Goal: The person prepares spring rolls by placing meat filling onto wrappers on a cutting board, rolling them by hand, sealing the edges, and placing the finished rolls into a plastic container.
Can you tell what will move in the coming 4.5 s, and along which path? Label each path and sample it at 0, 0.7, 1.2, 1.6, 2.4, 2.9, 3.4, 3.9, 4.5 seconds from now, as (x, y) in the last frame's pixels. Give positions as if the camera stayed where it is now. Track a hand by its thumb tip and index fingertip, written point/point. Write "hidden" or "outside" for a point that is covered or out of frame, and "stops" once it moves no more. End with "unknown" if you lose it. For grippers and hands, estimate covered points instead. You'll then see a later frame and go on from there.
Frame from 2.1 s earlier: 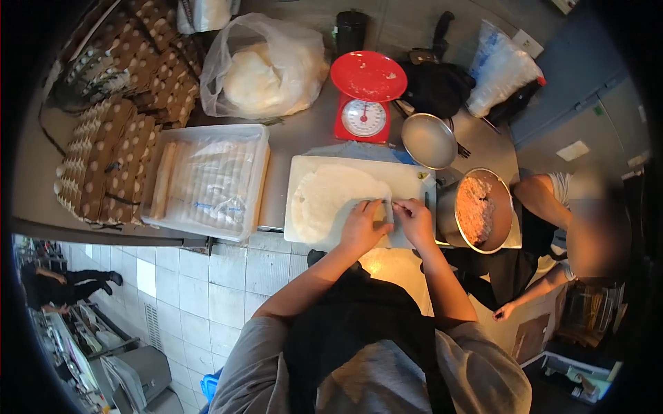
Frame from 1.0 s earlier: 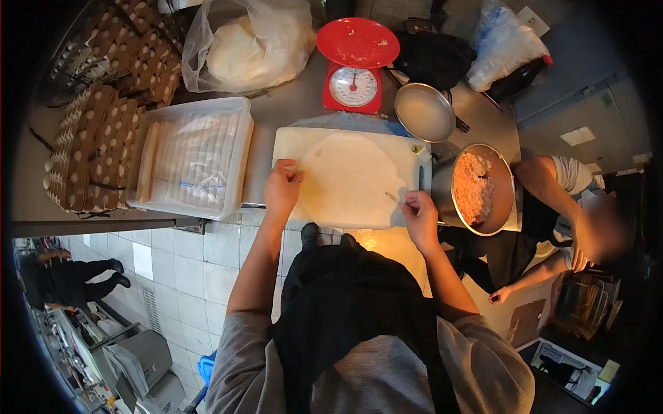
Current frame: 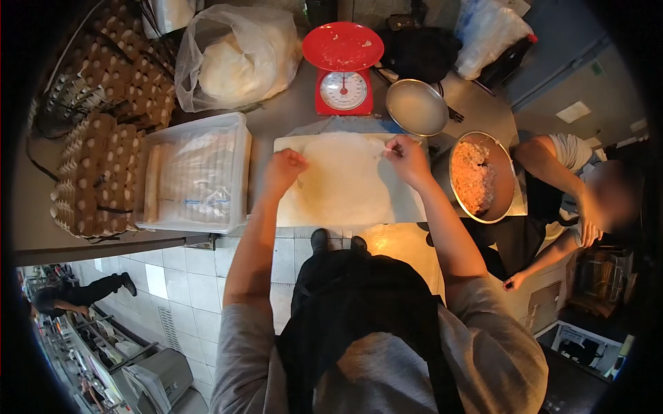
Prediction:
thin green leaf strip: (390, 150) (379, 211) (379, 211) (379, 211) (390, 210) hidden hidden hidden hidden
left hand: (306, 165)/(299, 157) (285, 194)/(285, 191) (301, 212)/(290, 212) (291, 204)/(279, 203) (385, 220)/(390, 189) (383, 221)/(384, 193) (372, 212)/(374, 184) (299, 199)/(288, 177) (455, 172)/(444, 149)
right hand: (385, 155)/(388, 148) (401, 196)/(399, 187) (390, 165)/(390, 161) (397, 187)/(393, 176) (404, 214)/(402, 209) (395, 190)/(394, 184) (415, 165)/(416, 158) (394, 200)/(394, 182) (473, 155)/(472, 152)

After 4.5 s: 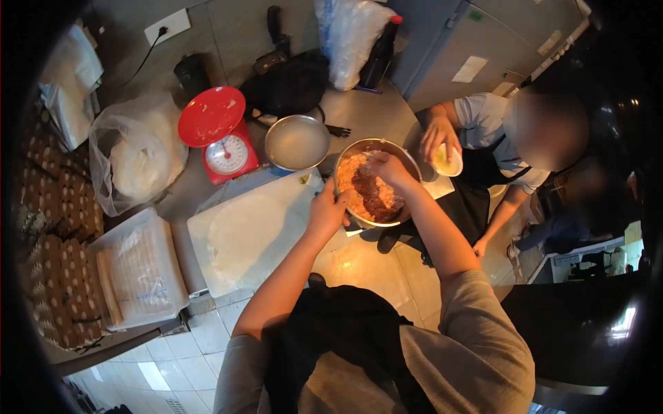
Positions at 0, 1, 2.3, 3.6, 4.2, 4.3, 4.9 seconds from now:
portion of meat filling: hidden (378, 175) (198, 115) (205, 114) (238, 234) (247, 254) (258, 251)
left hand: (346, 193)/(331, 175) (317, 197)/(302, 181) (208, 282)/(197, 268) (210, 292)/(202, 280) (235, 271)/(212, 244) (251, 268)/(229, 231) (255, 270)/(251, 254)
right hand: (368, 165)/(368, 162) (376, 178)/(368, 167) (210, 91)/(211, 87) (210, 126)/(205, 100) (249, 242)/(228, 231) (260, 256)/(243, 248) (279, 255)/(274, 249)

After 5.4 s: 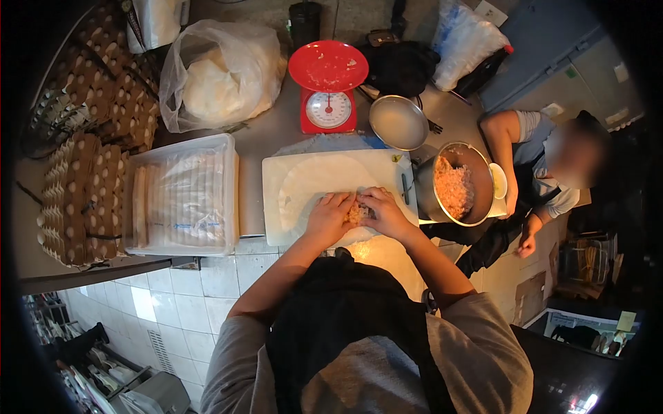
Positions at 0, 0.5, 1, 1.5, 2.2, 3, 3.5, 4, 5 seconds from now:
portion of meat filling: (357, 212) (347, 214) (338, 215) (319, 218) (334, 215) (338, 213) stops
left hand: (350, 224)/(355, 198) (328, 229)/(334, 209) (309, 232)/(311, 213) (298, 233)/(300, 218) (331, 227)/(331, 213) (360, 218)/(362, 202) (354, 219)/(358, 204) (309, 229)/(311, 213) (347, 225)/(345, 209)
right hand: (361, 220)/(357, 200) (362, 220)/(359, 201) (366, 218)/(362, 202) (318, 223)/(318, 220) (342, 217)/(339, 212) (372, 218)/(370, 201) (380, 215)/(376, 202) (378, 214)/(375, 199) (357, 218)/(357, 211)

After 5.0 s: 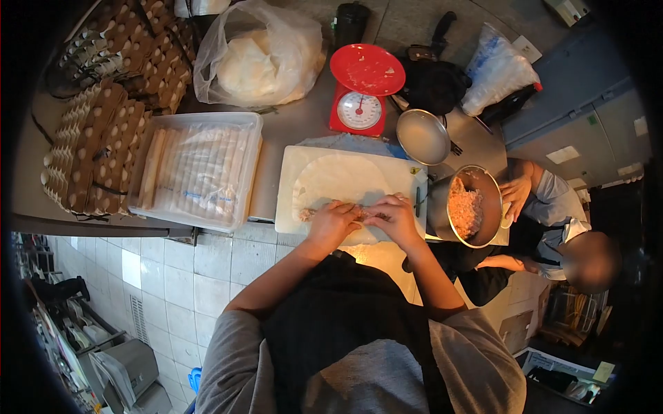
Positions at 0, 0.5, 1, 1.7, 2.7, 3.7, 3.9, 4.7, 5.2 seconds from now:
portion of meat filling: (354, 214) (348, 215) (348, 215) (350, 215) (341, 215) (348, 217) (352, 215) (340, 213) (346, 214)
left hand: (358, 226)/(358, 209) (374, 223)/(379, 209) (382, 222)/(385, 211) (316, 225)/(323, 208) (330, 225)/(333, 213) (360, 225)/(365, 210) (323, 225)/(327, 210) (308, 233)/(312, 223) (343, 229)/(350, 207)
right hand: (368, 221)/(370, 214) (394, 220)/(397, 212) (391, 223)/(393, 210) (390, 222)/(391, 210) (349, 221)/(348, 215) (384, 224)/(385, 208) (387, 224)/(387, 209) (378, 212)/(378, 209) (378, 215)/(371, 206)

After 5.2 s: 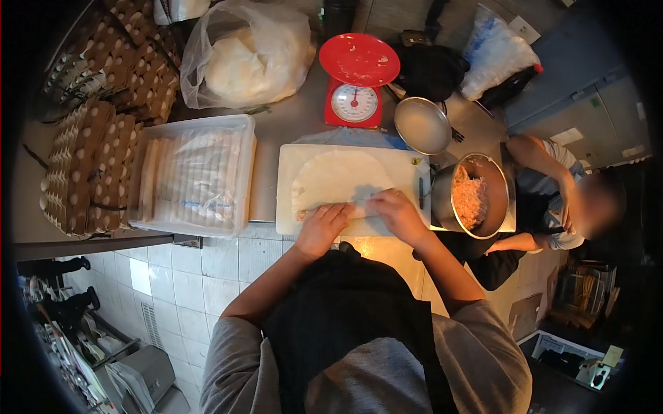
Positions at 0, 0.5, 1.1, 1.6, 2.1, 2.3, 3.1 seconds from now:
left hand: (345, 226)/(351, 204) (352, 226)/(357, 210) (327, 229)/(332, 214) (316, 233)/(317, 213) (312, 235)/(309, 214) (322, 231)/(321, 212) (351, 228)/(351, 216)
right hand: (380, 210)/(373, 201) (370, 222)/(364, 210) (349, 227)/(342, 213) (334, 228)/(329, 215) (325, 232)/(319, 216) (372, 225)/(367, 210) (368, 228)/(364, 214)

